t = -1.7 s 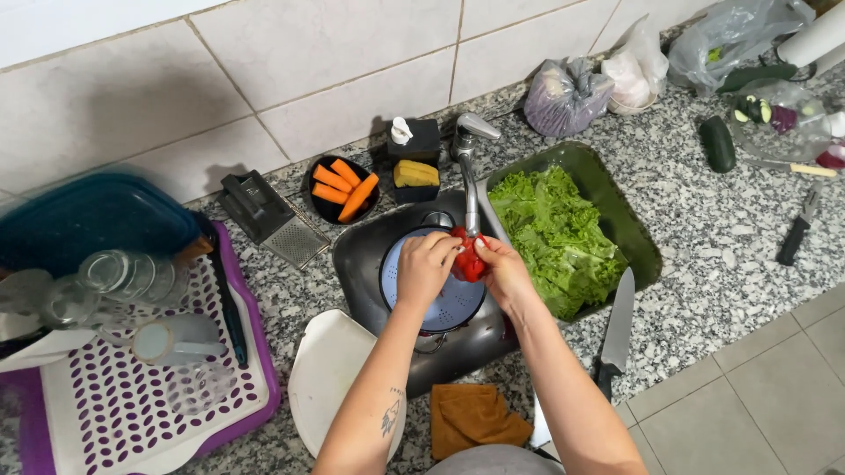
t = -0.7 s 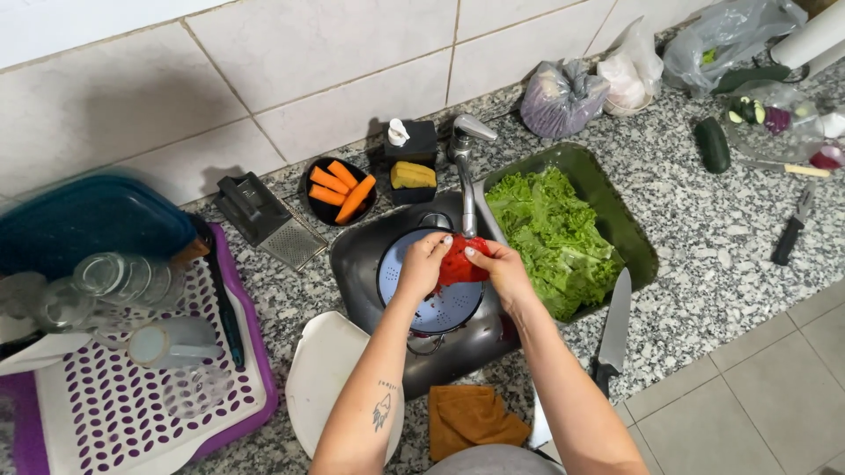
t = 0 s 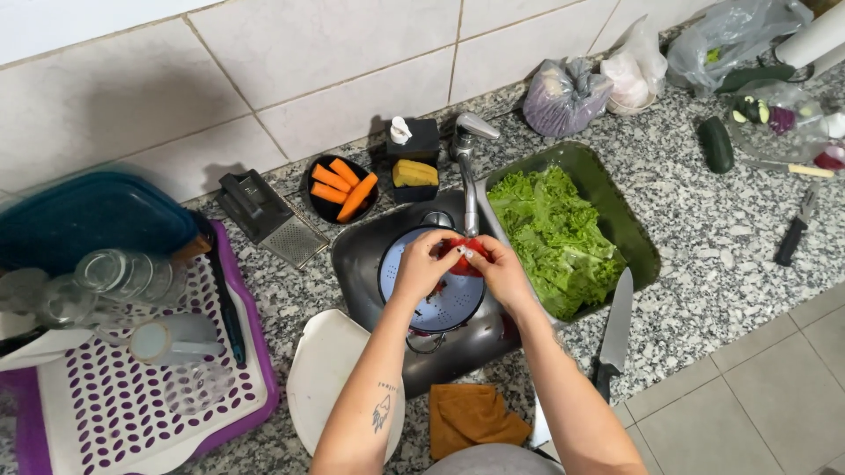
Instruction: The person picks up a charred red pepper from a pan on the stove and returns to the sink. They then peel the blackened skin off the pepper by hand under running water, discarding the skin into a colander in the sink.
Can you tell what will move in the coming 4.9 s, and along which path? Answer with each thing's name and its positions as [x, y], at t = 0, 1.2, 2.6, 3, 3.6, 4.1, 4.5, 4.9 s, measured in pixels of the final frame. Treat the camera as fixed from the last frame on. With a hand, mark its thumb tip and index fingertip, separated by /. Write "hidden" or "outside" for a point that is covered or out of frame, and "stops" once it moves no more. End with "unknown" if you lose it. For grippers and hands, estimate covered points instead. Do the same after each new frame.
left hand: [461, 249]/[461, 236] [462, 246]/[462, 240] [452, 240]/[456, 238] [461, 247]/[463, 244] [460, 245]/[461, 244] [444, 230]/[445, 228] [468, 246]/[463, 247] [458, 245]/[461, 244]

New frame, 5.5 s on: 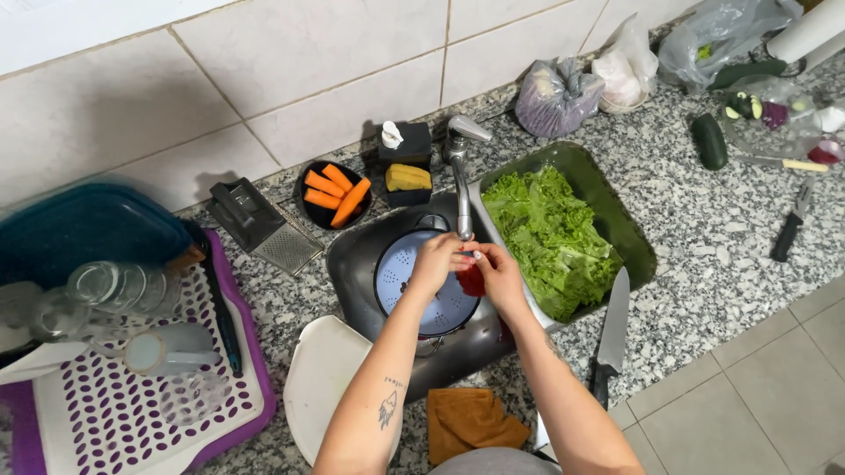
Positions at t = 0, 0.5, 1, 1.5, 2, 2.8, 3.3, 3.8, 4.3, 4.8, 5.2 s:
roasted red pepper: [471, 276] [469, 270] [457, 262] [450, 260] [445, 258] [445, 260] [445, 259] [448, 264] [450, 263] [457, 268] [460, 264]
left hand: [463, 238]/[467, 235] [466, 247]/[461, 228] [450, 234]/[454, 229] [453, 255]/[450, 246] [452, 262]/[447, 244] [446, 254]/[446, 245] [441, 250]/[443, 241] [441, 250]/[440, 242] [444, 242]/[443, 233] [455, 244]/[456, 240] [452, 233]/[455, 233]
right hand: [475, 254]/[469, 248] [469, 261]/[469, 248] [461, 253]/[464, 249] [467, 250]/[474, 233] [459, 249]/[460, 248] [454, 245]/[452, 242] [461, 244]/[459, 245] [463, 239]/[455, 243] [449, 260]/[453, 248] [459, 255]/[459, 247] [467, 249]/[463, 246]

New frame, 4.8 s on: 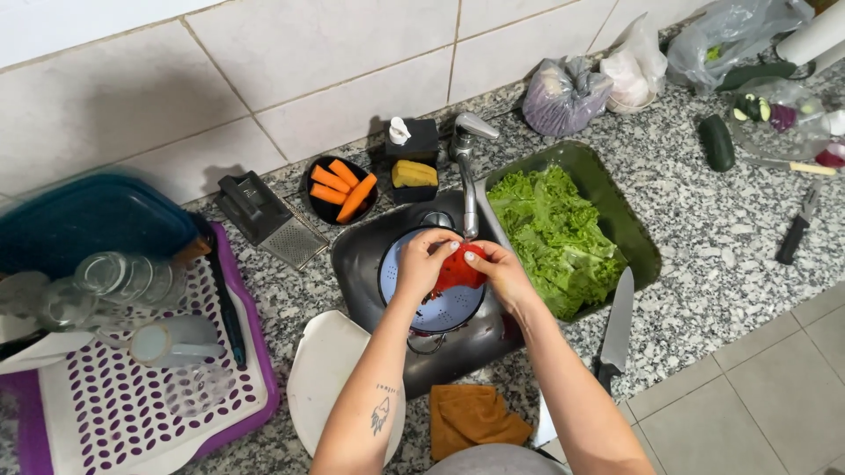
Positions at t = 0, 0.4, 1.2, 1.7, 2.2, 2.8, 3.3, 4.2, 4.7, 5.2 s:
roasted red pepper: [461, 267] [464, 263] [467, 258] [468, 257] [468, 256] [466, 259] [469, 254] stops
right hand: [463, 253]/[464, 246] [471, 248]/[467, 245] [476, 244]/[473, 241] [469, 244]/[466, 242] [472, 243]/[468, 240] [466, 246]/[462, 240] [473, 241]/[469, 238] [471, 243]/[473, 241] [476, 240]/[477, 238] [470, 235]/[474, 232]

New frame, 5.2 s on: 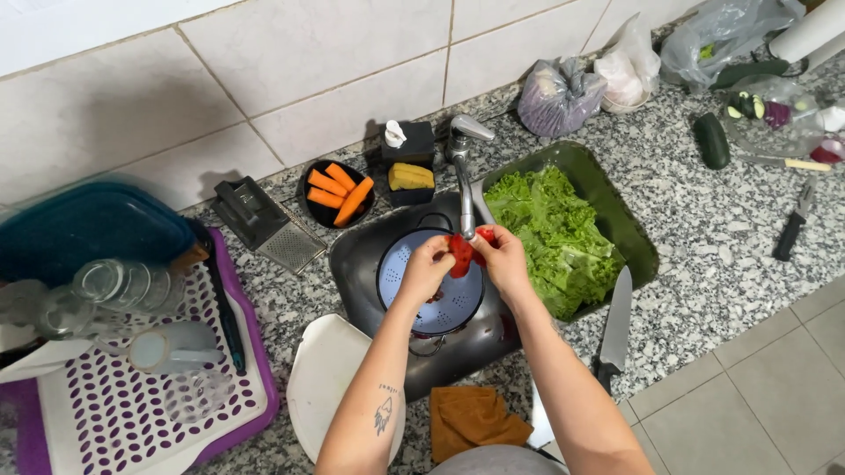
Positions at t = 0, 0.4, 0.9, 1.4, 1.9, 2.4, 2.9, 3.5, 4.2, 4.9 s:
left hand: [457, 256]/[459, 243] [452, 245]/[452, 238] [465, 243]/[460, 234] [465, 252]/[461, 242] [461, 244]/[459, 242] [459, 249]/[459, 251] [443, 239]/[448, 234] [458, 248]/[463, 246] stops
right hand: [469, 237]/[472, 235] [463, 246]/[466, 246] [474, 240]/[473, 241] [472, 243]/[471, 246] [476, 236]/[472, 244] [467, 242]/[466, 251] [472, 238]/[468, 244] [470, 243]/[468, 248] [472, 241]/[470, 247] [463, 240]/[463, 249]

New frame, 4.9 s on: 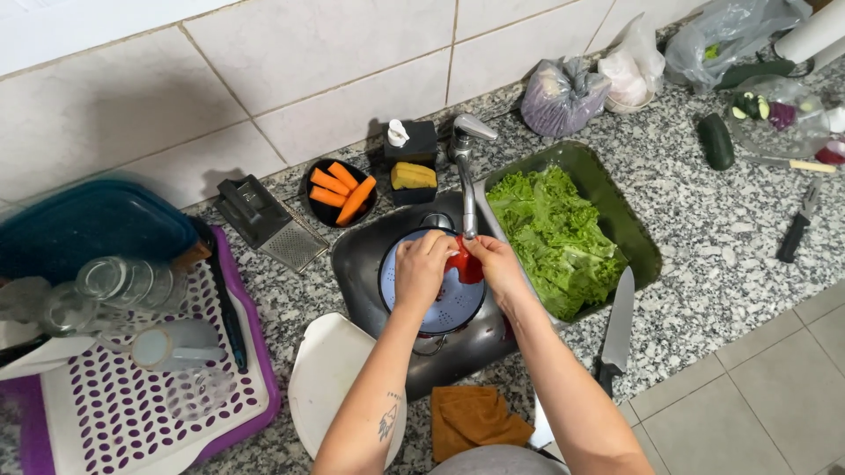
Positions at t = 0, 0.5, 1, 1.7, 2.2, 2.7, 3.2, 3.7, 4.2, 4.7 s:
left hand: [454, 250]/[455, 248] [456, 252]/[451, 245] [455, 248]/[452, 244] [450, 250]/[452, 246] [460, 258]/[453, 246] [450, 254]/[451, 246] [449, 249]/[451, 243] [447, 250]/[450, 245] [441, 248]/[443, 234] [453, 257]/[446, 247]

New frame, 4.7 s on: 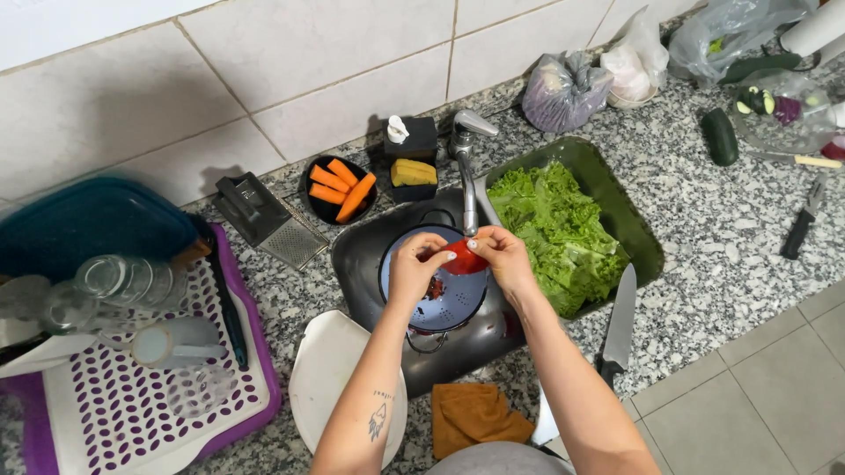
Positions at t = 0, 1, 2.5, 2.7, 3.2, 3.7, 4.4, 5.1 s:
roasted red pepper: [463, 257] [465, 260] [474, 255] [475, 252] [478, 248] [474, 256] [479, 249] [482, 246]
left hand: [454, 255]/[447, 245] [465, 243]/[458, 241] [474, 252]/[464, 243] [469, 251]/[458, 246] stops
right hand: [469, 244]/[472, 236] [470, 241]/[468, 239] [482, 235]/[477, 236] [484, 233]/[478, 234] [490, 230]/[485, 231] [470, 244]/[478, 232] [476, 237]/[486, 228] [489, 231]/[495, 225]

